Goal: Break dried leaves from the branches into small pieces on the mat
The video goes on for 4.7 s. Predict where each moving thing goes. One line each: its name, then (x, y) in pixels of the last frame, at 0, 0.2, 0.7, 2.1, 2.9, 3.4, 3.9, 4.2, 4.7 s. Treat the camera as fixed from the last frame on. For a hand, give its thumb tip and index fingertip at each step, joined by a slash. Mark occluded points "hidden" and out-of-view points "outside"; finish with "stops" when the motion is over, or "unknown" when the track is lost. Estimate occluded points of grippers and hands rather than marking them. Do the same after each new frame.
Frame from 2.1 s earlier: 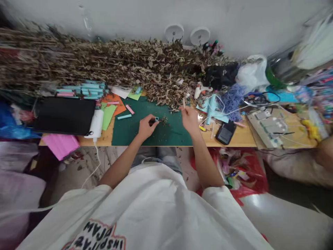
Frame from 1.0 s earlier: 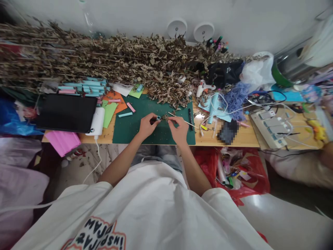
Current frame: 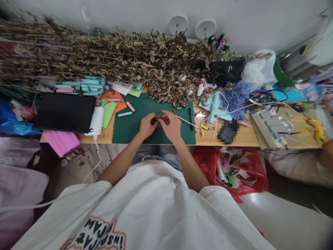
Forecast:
right hand: (161, 119)/(161, 112) (162, 120)/(160, 116) (160, 121)/(159, 118) (160, 119)/(162, 119) (161, 121)/(159, 120) (174, 119)/(171, 116) (167, 122)/(165, 123) (164, 116)/(162, 116) (162, 119)/(159, 115)

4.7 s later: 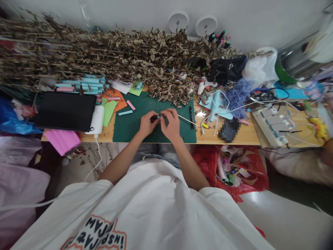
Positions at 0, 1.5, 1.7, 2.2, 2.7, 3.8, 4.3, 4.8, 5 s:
light blue paper tube: (158, 116) (156, 115) (156, 115) (156, 115) (151, 112) stops
left hand: (159, 118)/(159, 118) (157, 118)/(157, 116) (156, 118)/(158, 116) (156, 118)/(157, 116) (153, 112)/(151, 111) (152, 112)/(149, 105) (152, 113)/(149, 108) (149, 111)/(143, 104) (150, 112)/(146, 105)
right hand: (162, 117)/(159, 114) (159, 115)/(157, 114) (158, 117)/(156, 116) (158, 116)/(156, 116) (164, 116)/(161, 113) (153, 120)/(151, 120) (153, 120)/(152, 121) (158, 119)/(156, 116) (160, 119)/(159, 113)

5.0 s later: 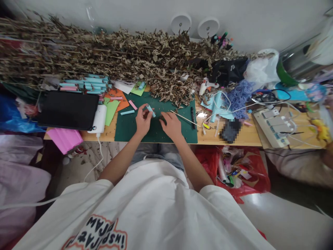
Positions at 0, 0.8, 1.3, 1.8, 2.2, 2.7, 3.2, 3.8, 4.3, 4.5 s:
light blue paper tube: (151, 111) (161, 116) stops
left hand: (152, 112)/(148, 105) (162, 118)/(163, 114) stops
right hand: (161, 119)/(160, 113) (167, 111)/(166, 110) (163, 116)/(161, 115) (164, 116)/(160, 116) (164, 115)/(161, 110) (163, 115)/(160, 116) (165, 115)/(161, 114) (162, 118)/(160, 117) (161, 114)/(161, 115) (163, 114)/(162, 112)

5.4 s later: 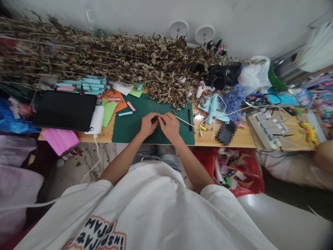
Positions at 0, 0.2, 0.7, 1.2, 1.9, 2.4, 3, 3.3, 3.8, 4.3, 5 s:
thin wooden stick: (182, 120) (182, 120) (182, 120) (182, 120) (181, 120) (192, 111) (173, 107) (170, 107) (164, 108) (171, 107) (172, 107)
right hand: (159, 118)/(158, 117) (161, 118)/(161, 114) (161, 118)/(158, 118) (159, 119)/(159, 116) (175, 116)/(175, 114) (198, 105)/(185, 106) (186, 96)/(176, 110) (175, 97)/(171, 112) (166, 99)/(166, 113) (176, 100)/(172, 113) (180, 100)/(174, 113)

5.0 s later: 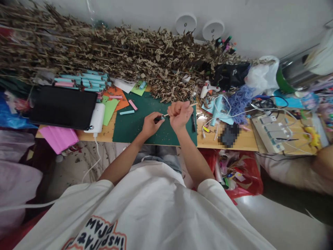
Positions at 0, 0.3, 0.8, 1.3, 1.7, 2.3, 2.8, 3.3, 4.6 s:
thin wooden stick: (180, 110) (178, 108) (177, 107) (177, 108) (176, 108) (174, 107) stops
right hand: (187, 101)/(179, 114) (184, 101)/(177, 114) (180, 99)/(175, 112) (181, 99)/(175, 112) (178, 99)/(175, 113) (174, 97)/(172, 112) (175, 98)/(174, 112) (174, 97)/(172, 112) (173, 98)/(173, 112)

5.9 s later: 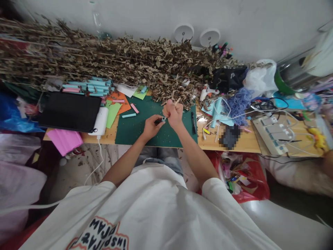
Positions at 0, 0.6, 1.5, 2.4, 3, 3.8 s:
right hand: (172, 99)/(173, 113) (166, 101)/(170, 114) (163, 102)/(169, 114) (170, 100)/(173, 113) stops

